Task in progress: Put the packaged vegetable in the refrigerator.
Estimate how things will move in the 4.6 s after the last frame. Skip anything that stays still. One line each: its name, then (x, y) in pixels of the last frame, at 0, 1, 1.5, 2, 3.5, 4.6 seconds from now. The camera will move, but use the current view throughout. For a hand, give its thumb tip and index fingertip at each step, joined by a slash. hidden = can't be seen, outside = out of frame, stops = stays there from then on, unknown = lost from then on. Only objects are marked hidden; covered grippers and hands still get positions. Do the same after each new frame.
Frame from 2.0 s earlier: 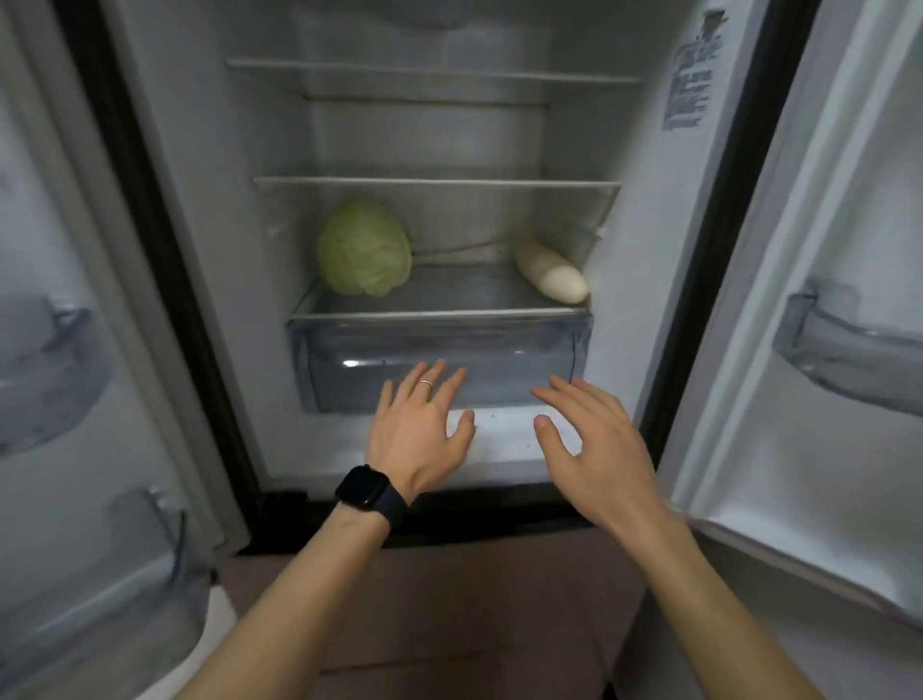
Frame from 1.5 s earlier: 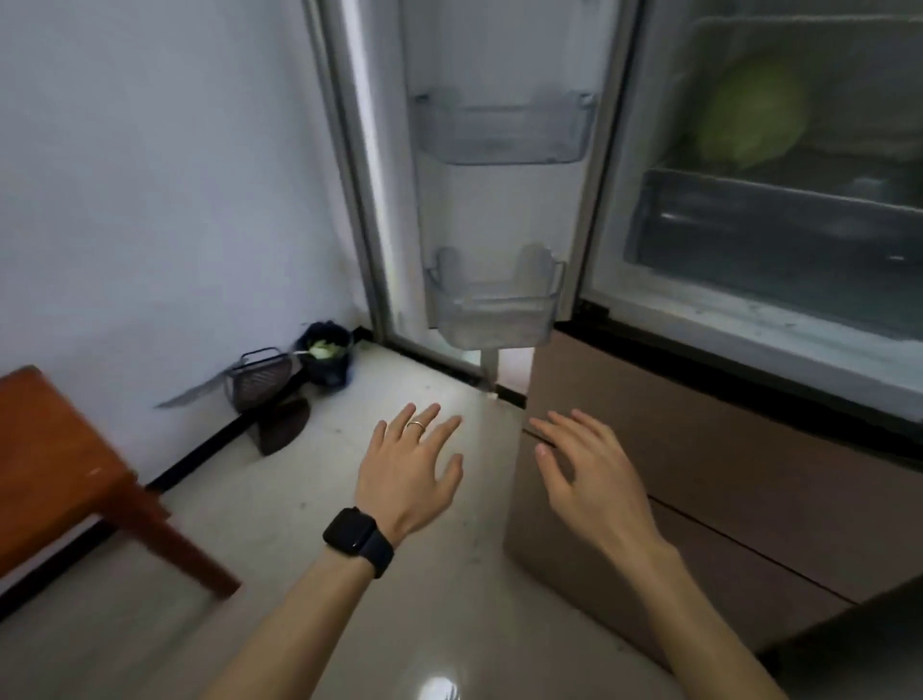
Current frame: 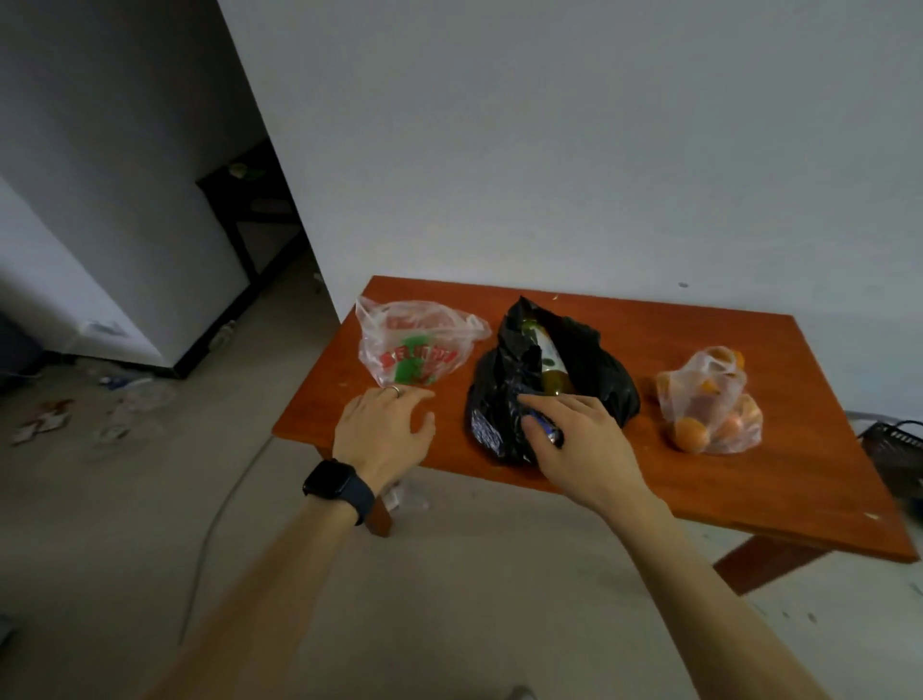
green and white vegetable packet: (412, 361) (412, 361) (420, 365) (411, 321) (571, 249) hidden
clear plastic bag with red print: (415, 341) (407, 316) (417, 341) (421, 349) (418, 230) hidden
left hand: (432, 411)/(431, 389) (412, 315)/(410, 318) (430, 342)/(420, 323) (420, 308)/(417, 297) (576, 229)/(591, 217) unknown
right hand: (528, 420)/(523, 398) (431, 304)/(434, 308) (437, 353)/(445, 326) (446, 360)/(446, 328) (556, 252)/(582, 243) unknown

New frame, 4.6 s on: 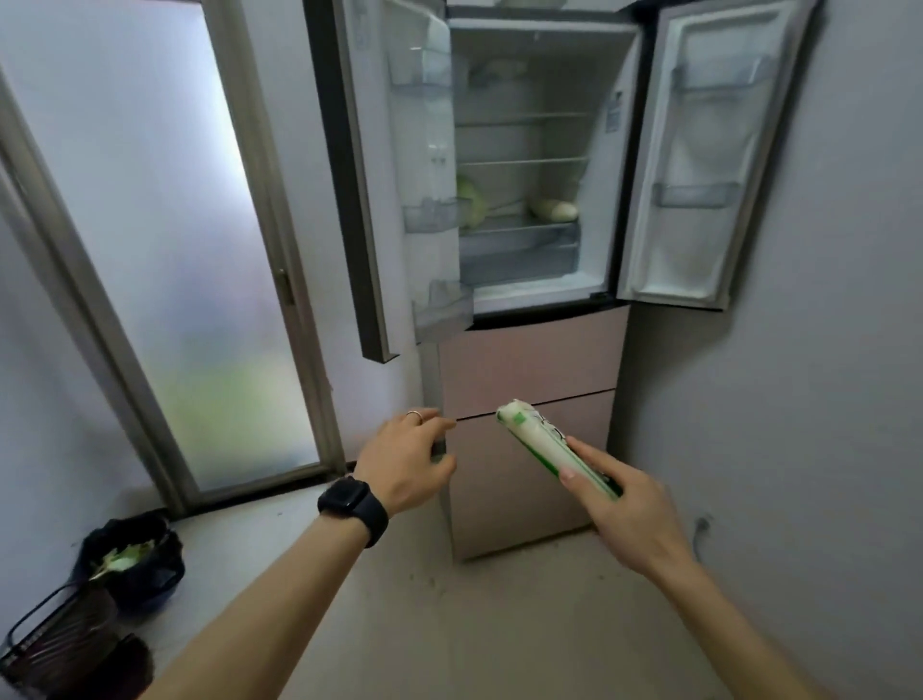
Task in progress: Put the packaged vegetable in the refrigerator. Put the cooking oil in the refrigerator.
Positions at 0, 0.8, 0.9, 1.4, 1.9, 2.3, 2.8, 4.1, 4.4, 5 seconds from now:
green and white vegetable packet: (557, 449) (601, 244) (601, 232) (595, 168) (573, 92) (550, 98) (546, 112) hidden hidden hidden
left hand: (455, 448)/(456, 414) (540, 270)/(539, 261) (545, 261)/(542, 253) (546, 195)/(540, 187) (536, 112)/(529, 100) (526, 118)/(514, 120) (525, 117)/(515, 117) (499, 302)/(483, 294) (442, 426)/(416, 418) outside
right hand: (564, 471)/(565, 436) (608, 246)/(609, 231) (608, 233)/(608, 220) (605, 169)/(604, 158) (576, 95)/(580, 84) (554, 100)/(560, 92) (555, 95)/(564, 100) (533, 283)/(520, 279) (469, 381)/(452, 381) outside

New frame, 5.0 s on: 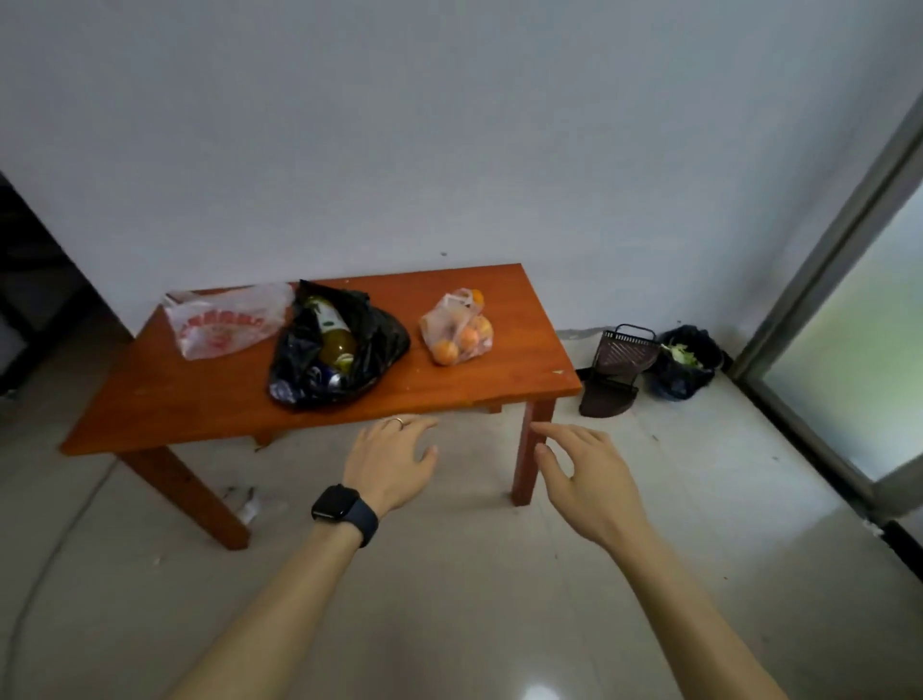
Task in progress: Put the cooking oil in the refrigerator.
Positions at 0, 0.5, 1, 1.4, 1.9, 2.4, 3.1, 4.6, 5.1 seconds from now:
bottle of yellow cooking oil: (332, 333) (332, 333) (332, 333) (327, 329) (326, 335) (341, 304) (373, 238) outside hidden
black plastic bag: (336, 346) (336, 346) (336, 346) (332, 359) (329, 357) (320, 357) (289, 271) hidden hidden
left hand: (435, 443)/(435, 415) (338, 371)/(338, 353) (329, 326)/(337, 311) (328, 346)/(360, 334) (324, 340)/(358, 336) (322, 298)/(353, 274) (352, 181)/(374, 181) outside unknown
right hand: (542, 447)/(534, 426) (394, 368)/(394, 352) (344, 338)/(341, 328) (350, 362)/(371, 333) (359, 367)/(383, 341) (359, 359)/(381, 340) (327, 260)/(389, 233) outside unknown

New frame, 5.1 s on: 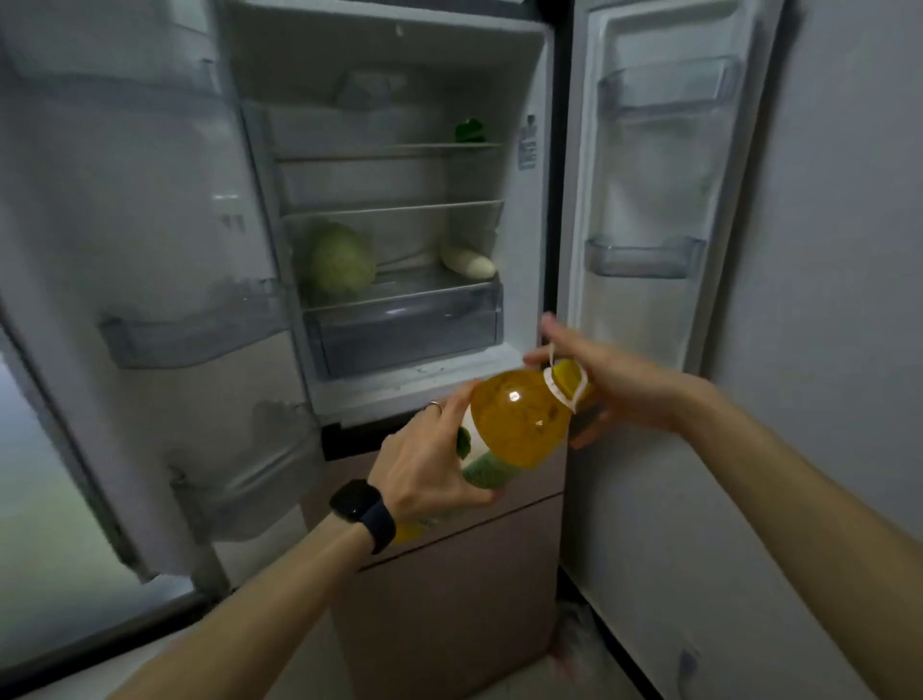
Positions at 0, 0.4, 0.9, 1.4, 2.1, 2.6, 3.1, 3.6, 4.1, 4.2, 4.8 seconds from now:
bottle of yellow cooking oil: (483, 445) (547, 287) (547, 196) (517, 177) (478, 171) (471, 169) (464, 168) (463, 161) (491, 170) (491, 170) hidden
left hand: (506, 490)/(482, 373) (534, 345)/(535, 254) (502, 250)/(540, 182) (494, 207)/(520, 148) (471, 169)/(467, 156) (479, 166)/(471, 158) (470, 168)/(453, 160) (463, 183)/(471, 175) (454, 239)/(450, 218) (443, 273)/(433, 252) outside
right hand: (546, 319)/(521, 357) (579, 281)/(575, 263) (563, 218)/(582, 200) (534, 178)/(556, 164) (496, 162)/(498, 171) (490, 178)/(475, 199) (476, 181)/(473, 200) (476, 186)/(476, 199) (493, 219)/(482, 214) (496, 248)/(481, 244) (277, 665)/(233, 661)

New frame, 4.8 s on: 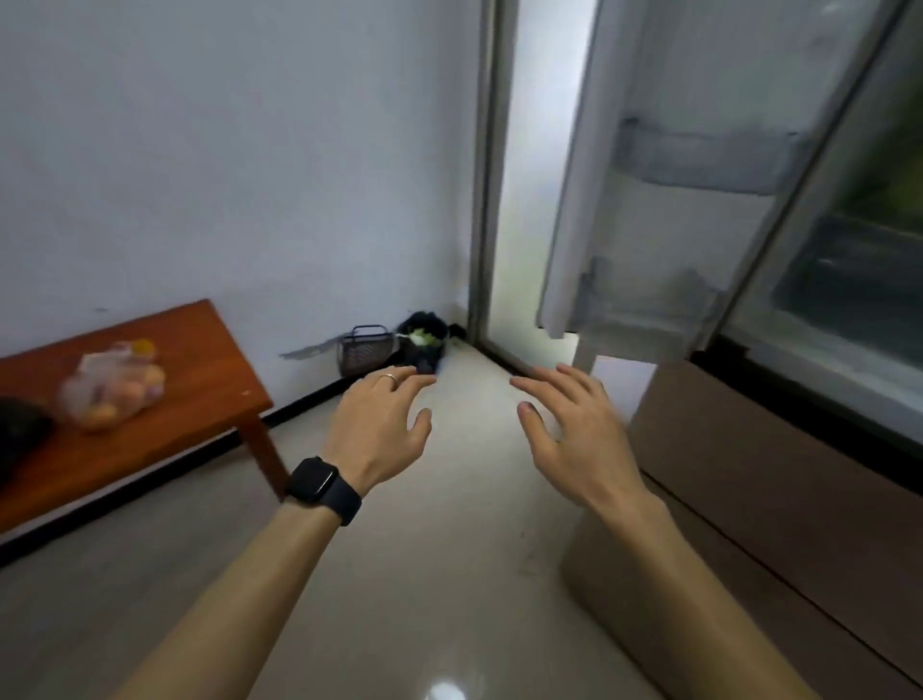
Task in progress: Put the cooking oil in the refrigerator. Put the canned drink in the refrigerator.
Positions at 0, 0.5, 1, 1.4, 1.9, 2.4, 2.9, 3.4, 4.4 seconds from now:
left hand: (429, 410)/(431, 375) outside outside outside outside outside outside outside outside
right hand: (524, 405)/(514, 380) (37, 497)/(35, 470) outside outside outside outside outside outside outside/(16, 372)

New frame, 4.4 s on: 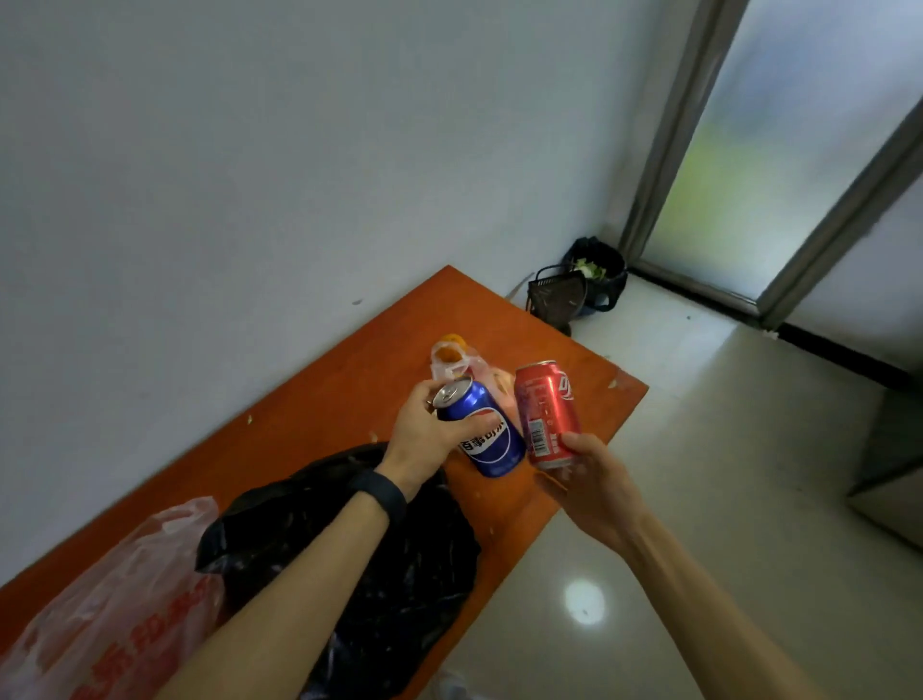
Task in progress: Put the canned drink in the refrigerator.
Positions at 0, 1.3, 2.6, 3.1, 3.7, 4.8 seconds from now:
blue Pepsi can: (479, 427) outside outside outside outside hidden
red Coca-Cola can: (548, 414) outside outside outside outside hidden
left hand: (495, 423)/(462, 383) outside outside outside outside outside
right hand: (558, 441)/(542, 427) outside outside outside outside outside

